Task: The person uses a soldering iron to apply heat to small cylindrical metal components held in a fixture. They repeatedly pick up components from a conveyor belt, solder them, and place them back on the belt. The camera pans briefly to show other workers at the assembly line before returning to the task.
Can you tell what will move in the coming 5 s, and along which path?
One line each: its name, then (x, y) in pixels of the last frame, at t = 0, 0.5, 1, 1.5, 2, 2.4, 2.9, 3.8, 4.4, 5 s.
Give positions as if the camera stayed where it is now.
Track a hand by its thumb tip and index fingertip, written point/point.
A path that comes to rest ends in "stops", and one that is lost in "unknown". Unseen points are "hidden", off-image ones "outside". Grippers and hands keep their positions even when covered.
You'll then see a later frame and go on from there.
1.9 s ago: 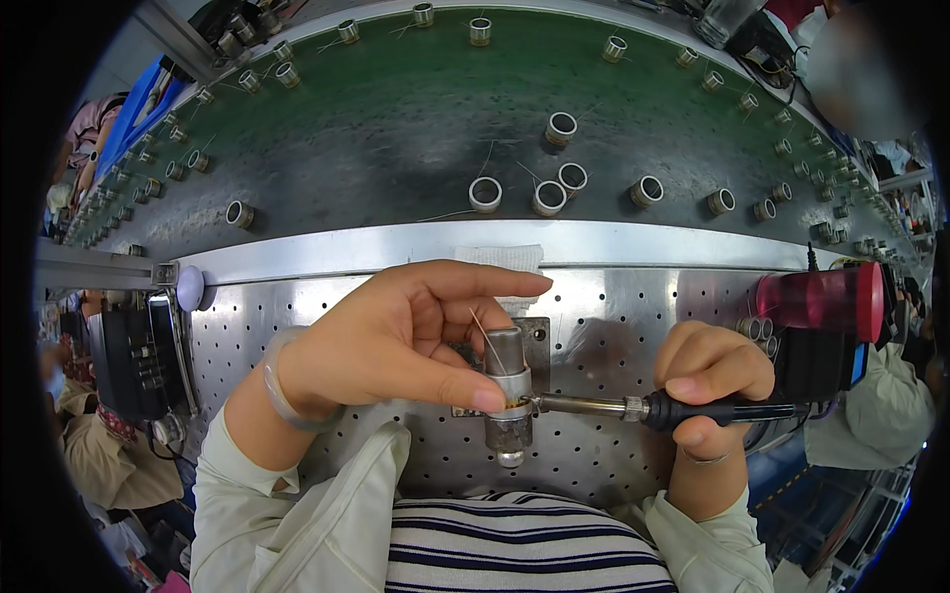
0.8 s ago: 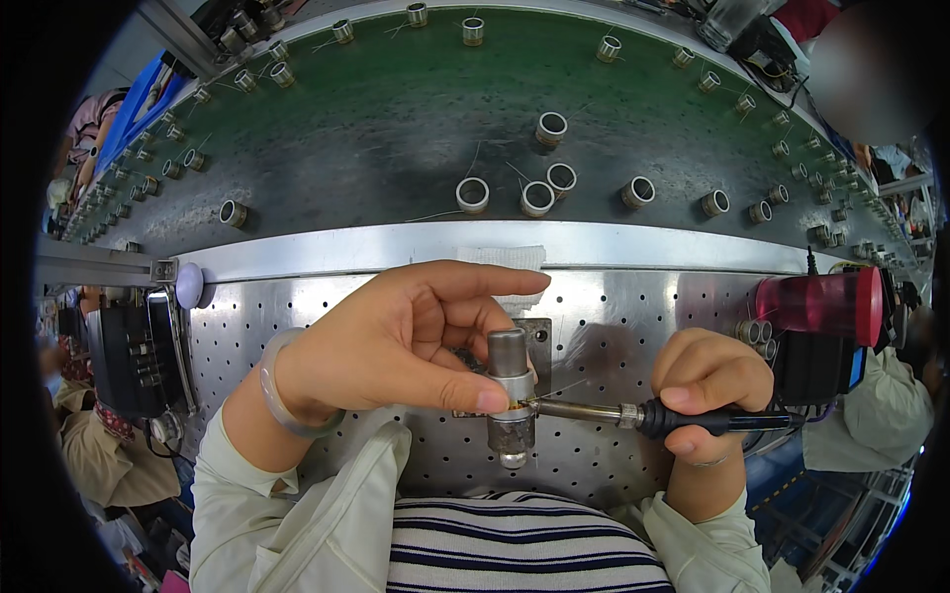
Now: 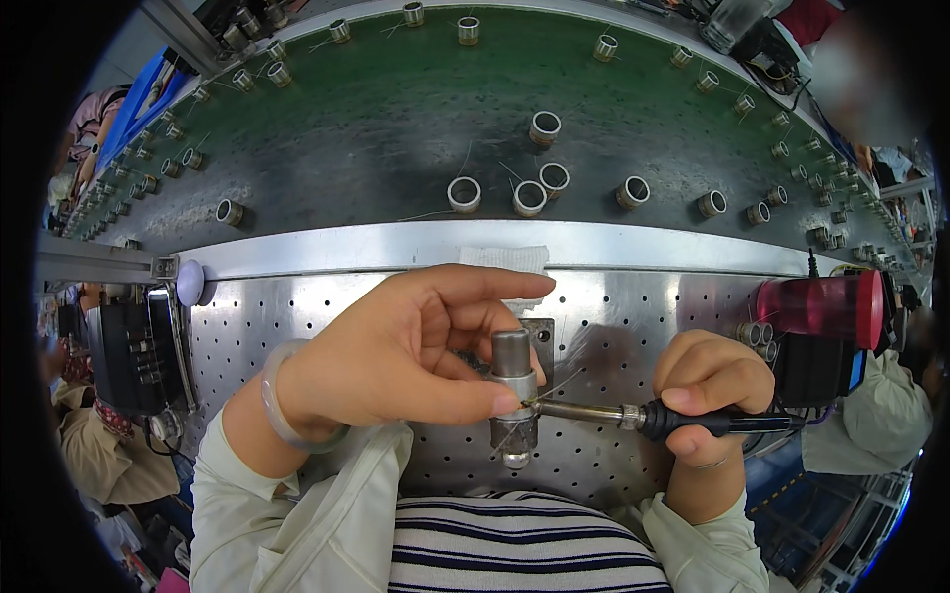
black-handled soldering iron: (663, 420) (708, 383) (692, 370) (706, 383) (676, 376) (668, 375) (670, 373) (675, 418) stops
small metal cylinder with wire leads: (514, 394) (353, 124) (217, 139) stops
small metal cylinder with wire leads: (528, 197) (528, 197) (528, 197) (512, 273) (518, 372) (515, 365) (520, 370) (536, 394) (539, 393) (543, 392)
left hand: (513, 410)/(542, 290) (364, 136)/(359, 101) (380, 152)/(384, 118) (488, 281)/(478, 274) (490, 388)/(540, 323) (499, 382)/(541, 307) (502, 383)/(549, 312) (522, 415)/(529, 381) (514, 424)/(514, 400) (528, 394)/(576, 315)
right hand: (653, 444)/(674, 401) (724, 395)/(721, 360) (696, 377)/(703, 346) (704, 392)/(716, 360) (665, 374)/(669, 355) (659, 370)/(662, 359) (662, 372)/(664, 355) (662, 431)/(680, 396) (661, 444)/(682, 401) (661, 447)/(686, 407)

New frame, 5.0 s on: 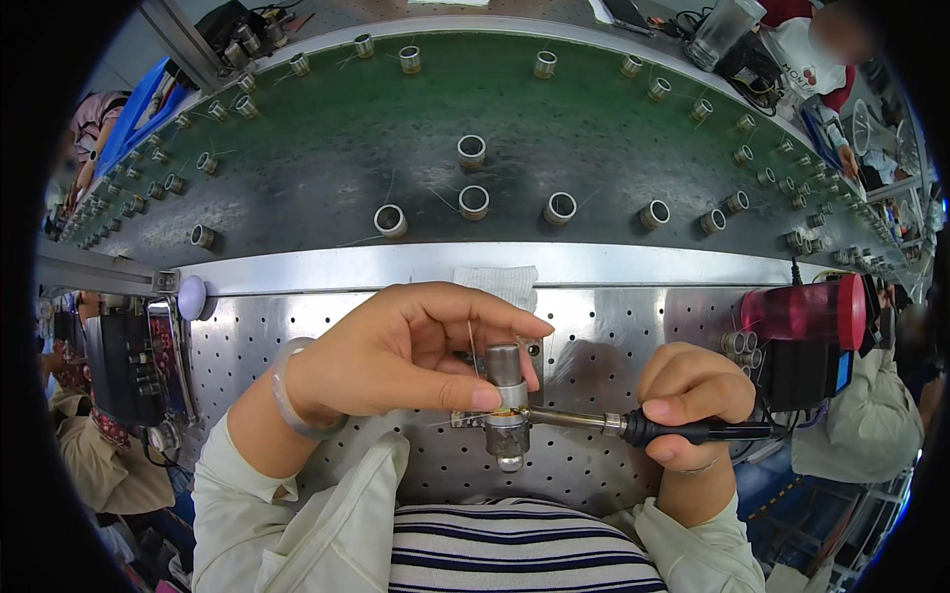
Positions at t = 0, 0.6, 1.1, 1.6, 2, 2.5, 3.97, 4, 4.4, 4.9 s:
black-handled soldering iron: (646, 428) (671, 410) (664, 411) (664, 413) (671, 416) (680, 406) (732, 379) (729, 379) (707, 360) (718, 377)
small metal cylinder with wire leads: (508, 399) (515, 399) (524, 397) (530, 394) (540, 395) (551, 393) (283, 131) (281, 129) (229, 154) (229, 154)
small metal cylinder with wire leads: (471, 151) (471, 151) (471, 151) (471, 151) (471, 151) (471, 151) (471, 151) (471, 151) (471, 151) (546, 321)
left hand: (496, 401)/(543, 327) (497, 404)/(547, 307) (509, 407)/(545, 304) (515, 406)/(552, 302) (533, 409)/(557, 302) (553, 406)/(566, 296) (331, 158)/(327, 103) (295, 145)/(284, 98) (400, 151)/(411, 103) (537, 325)/(555, 284)
right hand: (631, 453)/(653, 413) (670, 427)/(680, 385) (660, 424)/(673, 389) (655, 436)/(673, 397) (659, 439)/(677, 401) (674, 423)/(687, 389) (749, 385)/(740, 357) (748, 387)/(739, 358) (717, 361)/(717, 340) (728, 385)/(727, 354)

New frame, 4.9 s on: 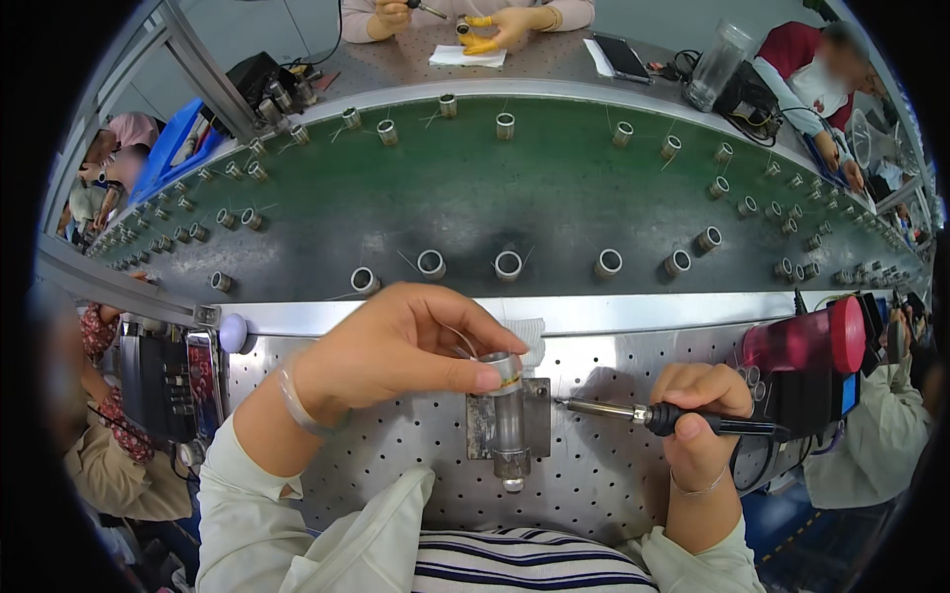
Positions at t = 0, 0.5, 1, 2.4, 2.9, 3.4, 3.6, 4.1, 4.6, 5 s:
black-handled soldering iron: (668, 420) (648, 451) (640, 455) (670, 441) (652, 440) (656, 443) (656, 446) (663, 445) (666, 447) (695, 428)
small metal cylinder with wire leads: (500, 374) (516, 429) (519, 430) (529, 432) (535, 433) (538, 430) (540, 430) (549, 429) (558, 429) (553, 380)
left hand: (493, 377)/(513, 341) (510, 437)/(529, 387) (507, 450)/(507, 430) (522, 442)/(560, 360) (526, 440)/(555, 356) (529, 440)/(560, 353) (530, 439)/(561, 352) (541, 438)/(562, 346) (556, 437)/(568, 346) (545, 384)/(559, 299)
right hand: (675, 427)/(680, 397) (645, 459)/(657, 431) (630, 471)/(649, 440) (662, 452)/(674, 421) (648, 454)/(659, 421) (649, 461)/(664, 428) (648, 464)/(663, 432) (654, 465)/(671, 429) (657, 465)/(673, 432) (704, 436)/(708, 408)

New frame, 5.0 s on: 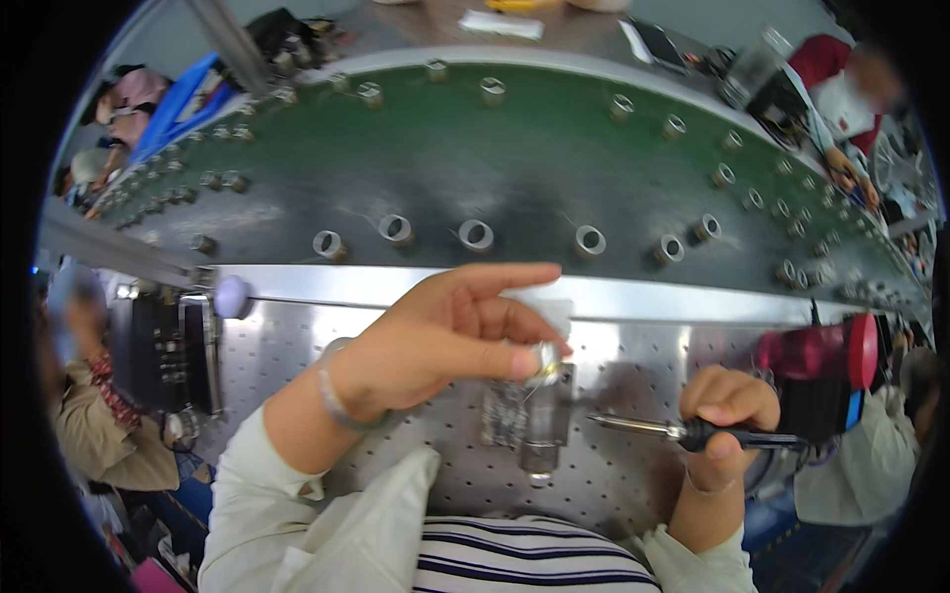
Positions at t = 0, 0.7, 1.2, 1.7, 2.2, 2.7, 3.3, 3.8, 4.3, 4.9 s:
black-handled soldering iron: (698, 434) (703, 419) (712, 419) (719, 425) (725, 419) (718, 422) (710, 425) (688, 445) (688, 440) (696, 436)
small metal cylinder with wire leads: (542, 363) (259, 173) stops
small metal cylinder with wire leads: (395, 230) (395, 230) (536, 364) (557, 403) (566, 411) (575, 420) stops
left hand: (533, 368)/(558, 276) (369, 225)/(383, 180) (545, 342)/(528, 344) (568, 382)/(559, 375) (526, 355)/(563, 329) (545, 379)/(582, 355) (567, 415)/(590, 324) (559, 420)/(591, 372) (557, 430)/(597, 367) (554, 402)/(593, 337)
right hand: (707, 445)/(713, 413) (713, 427)/(717, 397) (727, 428)/(722, 398) (736, 435)/(728, 402) (743, 426)/(734, 399) unknown

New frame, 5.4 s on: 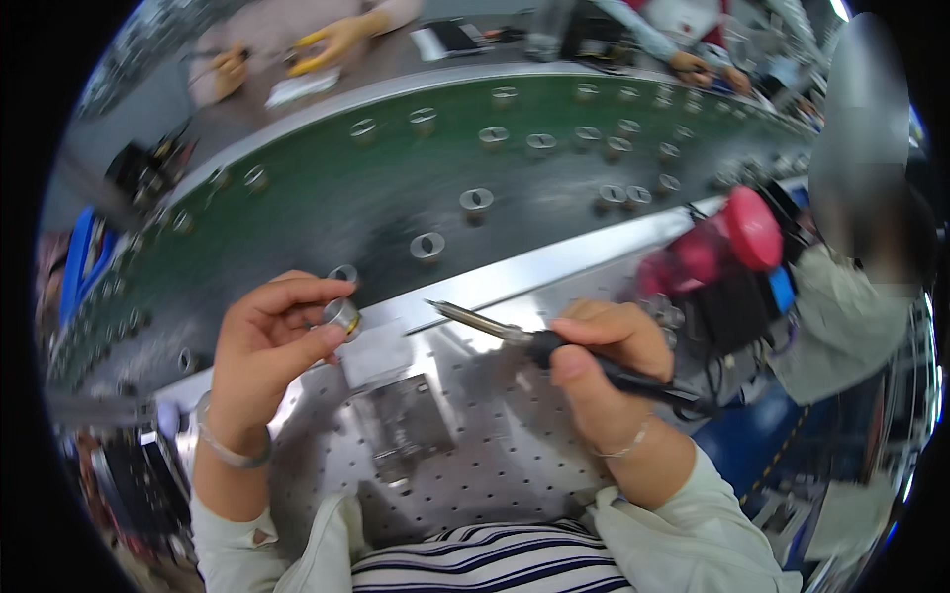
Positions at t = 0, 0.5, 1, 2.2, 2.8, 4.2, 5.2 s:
black-handled soldering iron: (555, 351) (672, 356) (580, 345) (539, 387) (532, 417) (525, 424) (528, 414)
small metal cylinder with wire leads: (343, 279) (343, 279) (343, 279) (379, 435) (379, 432) (389, 431) (403, 430)
left hand: (344, 335)/(351, 285) (570, 324)/(589, 266) (313, 299)/(315, 259) (352, 432)/(387, 353) (388, 444)/(395, 399) (384, 436)/(410, 363) (389, 446)/(409, 340)
right hand: (546, 370)/(561, 333) (664, 378)/(692, 334) (583, 352)/(595, 325) (556, 389)/(552, 361) (532, 423)/(534, 388) (521, 450)/(522, 408) (534, 434)/(530, 391)

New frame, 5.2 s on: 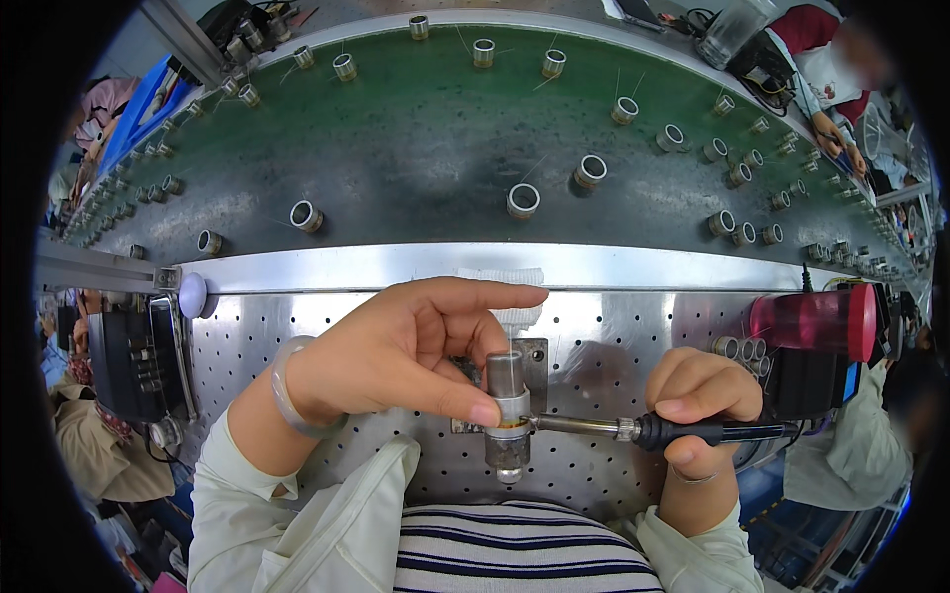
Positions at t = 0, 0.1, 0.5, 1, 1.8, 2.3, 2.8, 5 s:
black-handled soldering iron: (656, 431) (652, 431) (661, 433) (657, 438) (665, 437) (669, 435) (708, 404) (684, 425)
small metal cylinder with wire leads: (509, 412) (509, 412) (512, 412) (514, 413) (521, 411) (523, 411) (521, 335) hidden
small metal cylinder with wire leads: (522, 200) (522, 200) (522, 200) (522, 200) (522, 200) (522, 200) (522, 200) (539, 408)
left hand: (482, 426)/(532, 301) (488, 425)/(529, 299) (493, 423)/(530, 299) (495, 424)/(534, 301) (506, 425)/(539, 301) (523, 427)/(545, 307) (512, 347)/(538, 237) (534, 416)/(577, 334)
right hand: (654, 455)/(668, 409) (647, 454)/(662, 409) (653, 452)/(670, 411) (645, 465)/(666, 421) (648, 466)/(673, 419) (654, 462)/(676, 417) (724, 421)/(725, 382) (683, 434)/(695, 400)

